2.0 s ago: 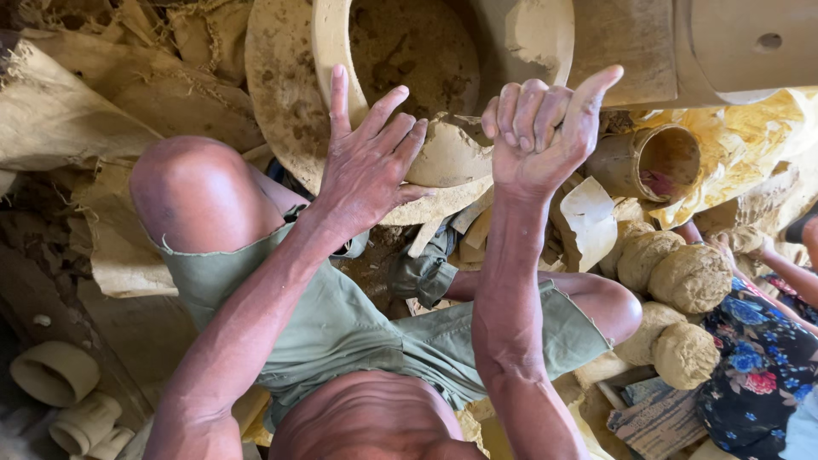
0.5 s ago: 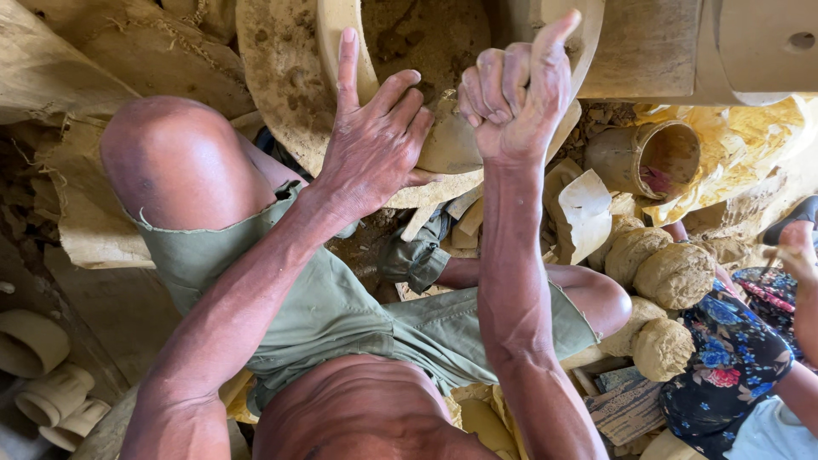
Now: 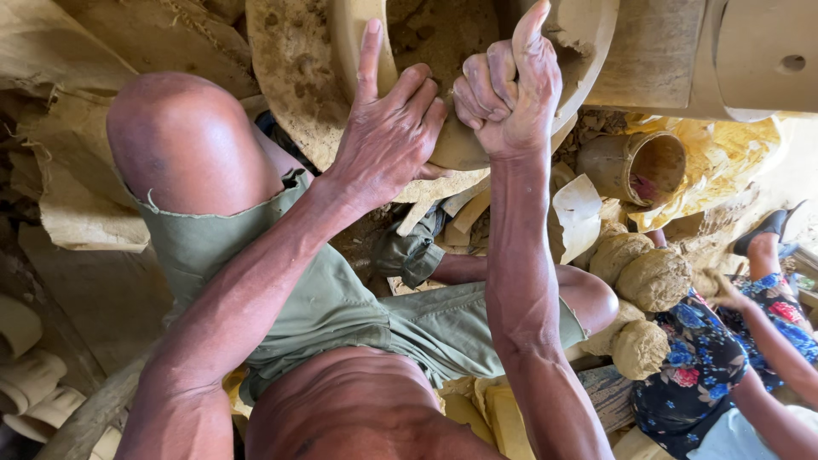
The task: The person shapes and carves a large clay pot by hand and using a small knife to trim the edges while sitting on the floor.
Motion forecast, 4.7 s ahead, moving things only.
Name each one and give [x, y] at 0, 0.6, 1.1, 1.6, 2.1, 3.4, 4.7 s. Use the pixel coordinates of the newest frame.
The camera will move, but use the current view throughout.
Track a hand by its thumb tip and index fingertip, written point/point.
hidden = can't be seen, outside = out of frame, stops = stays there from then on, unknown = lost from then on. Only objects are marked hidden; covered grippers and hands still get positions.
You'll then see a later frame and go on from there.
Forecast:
large clay pot: [470, 54] [484, 38] [481, 37] [488, 39] [476, 40] [472, 45] [477, 40]
left hand: [436, 167]/[424, 101] [448, 173]/[384, 47] [447, 168]/[373, 55] [448, 174]/[376, 51] [442, 182]/[378, 67] [517, 285]/[528, 238] outside
right hand: [560, 20]/[521, 107] [567, 39]/[521, 112] [557, 62]/[506, 126] [546, 54]/[498, 113] [677, 14]/[581, 70] [645, 352]/[603, 354] [583, 274]/[549, 294]

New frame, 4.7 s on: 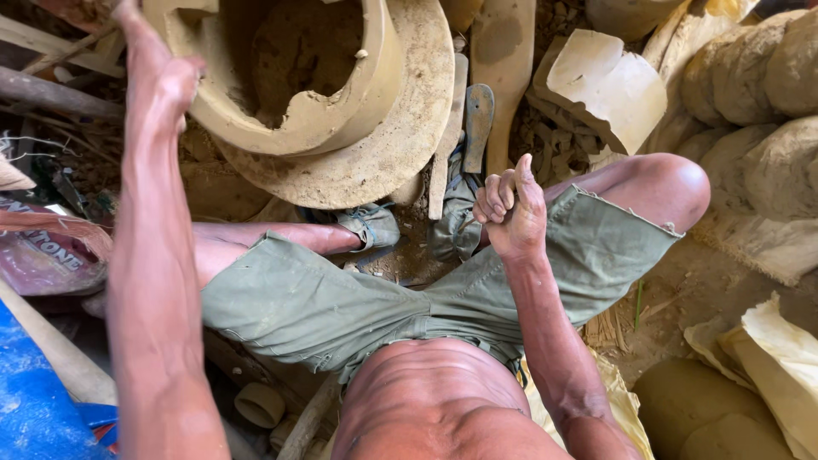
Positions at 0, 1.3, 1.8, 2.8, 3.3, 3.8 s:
large clay pot: [281, 61] [283, 70] [266, 76] [276, 80] [279, 82] [282, 87]
small knife: hidden [309, 131] [304, 128] [320, 118] [257, 127] [258, 140]
left hand: [184, 76]/[135, 14] [273, 136]/[266, 127] [264, 137]/[254, 135] [244, 139]/[180, 135] [268, 146]/[209, 144] [259, 141]/[206, 143]
right hand: [535, 156]/[515, 201] [362, 26]/[365, 119] [354, 8]/[352, 98] [385, 3]/[373, 90] [236, 14]/[274, 80] [224, 43]/[272, 97]

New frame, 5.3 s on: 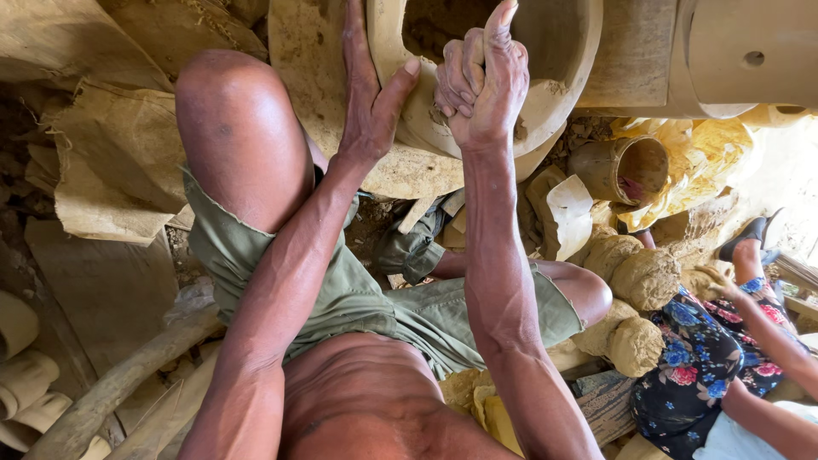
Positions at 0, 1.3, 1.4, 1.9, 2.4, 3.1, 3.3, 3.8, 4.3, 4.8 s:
large clay pot: [481, 61] [466, 62] [466, 62] [466, 62] [466, 62] [482, 50] [475, 54] [473, 42] [480, 48] [467, 42]
small knife: [438, 110] [508, 188] [488, 198] [451, 223] [475, 233] [465, 237] [459, 228] [453, 227] [446, 224] [448, 236]
left hand: [413, 68]/[353, 4] [444, 177]/[439, 111] [461, 220]/[472, 176] [433, 232]/[439, 222] [423, 106]/[437, 88] [438, 63]/[457, 14] [430, 57]/[439, 31] [427, 37]/[436, 21] [439, 41]/[437, 31] [419, 35]/[420, 21]
right hand: [521, 24]/[483, 87] [634, 186]/[574, 205] [612, 186]/[558, 206] [547, 191]/[509, 217] [556, 206]/[521, 230] [532, 198]/[504, 224] [526, 191]/[500, 217] [516, 187]/[491, 212] [511, 183]/[486, 209] [510, 197]/[485, 219]

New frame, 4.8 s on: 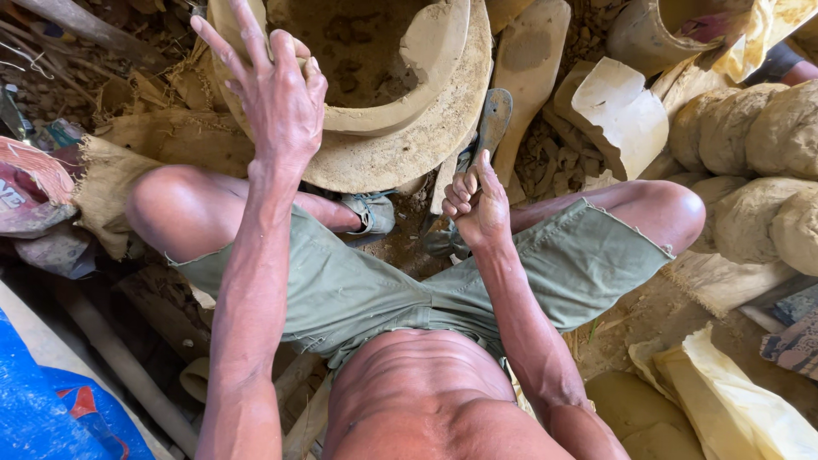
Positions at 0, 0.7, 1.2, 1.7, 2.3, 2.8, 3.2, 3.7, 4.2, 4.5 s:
small knife: [446, 225] [437, 221] [432, 224] [438, 222] [441, 224] [441, 224] [455, 214] [459, 207] [455, 216] [604, 184]
left hand: [308, 75]/[296, 67] [313, 75]/[304, 70] [325, 82]/[321, 63] [316, 76]/[314, 72] [313, 87]/[322, 42] [313, 58]/[260, 17] [290, 96]/[233, 79] [266, 118]/[213, 100] [464, 219]/[457, 183] [423, 218]/[432, 197]
right hand: [492, 154]/[477, 189] [487, 152]/[474, 188] [478, 150]/[466, 187] [486, 150]/[474, 184] [489, 156]/[476, 188] [491, 151]/[478, 185] [513, 146]/[494, 179] [530, 145]/[502, 185] [535, 162]/[501, 207] [787, 191]/[708, 212]

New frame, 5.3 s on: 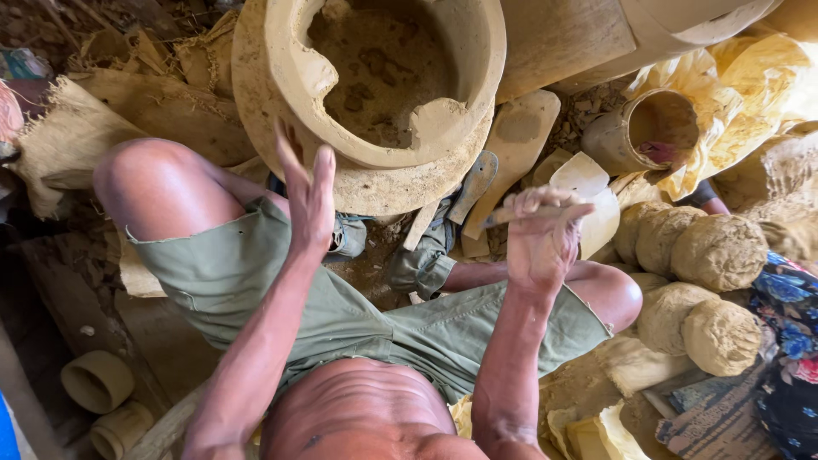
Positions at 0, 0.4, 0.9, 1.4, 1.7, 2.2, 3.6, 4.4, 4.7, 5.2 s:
large clay pot: [383, 69] [391, 67] [398, 69] [405, 69] [408, 69] [412, 74] [412, 68] [421, 65] [420, 68] [419, 60]
small knife: [500, 216] [477, 137] [430, 109] [424, 108] [415, 105] [406, 109] hidden hidden hidden [381, 81]
round pottery turntable: [364, 97] [367, 97] [369, 95] [382, 94] stops
left hand: [332, 152]/[277, 124] [345, 109]/[277, 67] [415, 181]/[379, 108] [405, 174]/[377, 120] [407, 173]/[377, 118] [404, 175]/[376, 124] [427, 175]/[332, 91] [442, 177]/[342, 94] [441, 174]/[343, 94] [420, 181]/[333, 101]
right hand: [592, 210]/[553, 199] [625, 113]/[550, 161] [544, 53]/[497, 115] [526, 67]/[484, 119] [517, 63]/[477, 115] [485, 40]/[459, 100] [440, 50]/[444, 117] [425, 62]/[427, 126] [423, 54]/[425, 116] outside/[438, 64]

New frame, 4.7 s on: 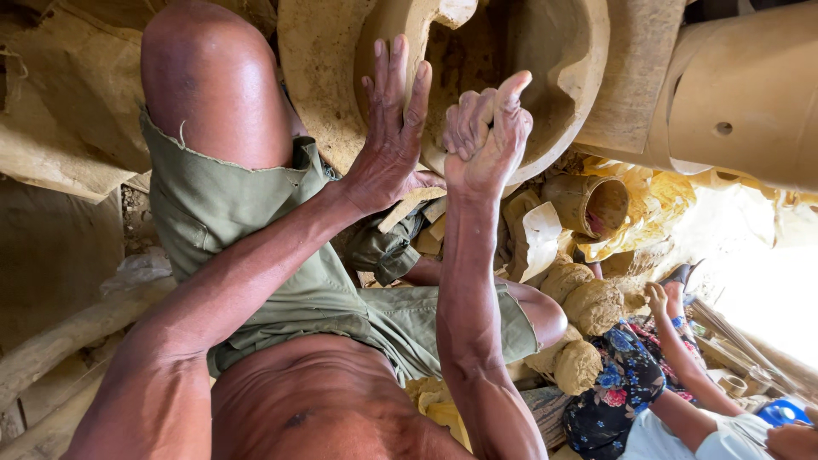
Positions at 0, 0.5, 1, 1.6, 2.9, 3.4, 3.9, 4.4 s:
small knife: hidden [474, 89] [437, 248] [546, 284] [492, 132] [485, 127] [479, 123] [472, 119]
left hand: [451, 189]/[424, 76] [433, 189]/[406, 75] [435, 268]/[416, 248] [481, 254]/[483, 212] [402, 68]/outside [424, 100]/[366, 31] stops
right hand: [533, 91]/[487, 140] [606, 70]/[539, 107] [522, 231]/[483, 266] [614, 310]/[592, 297] [608, 96]/[536, 136] [575, 79]/[507, 123] [554, 77]/[498, 126] [583, 81]/[526, 114]

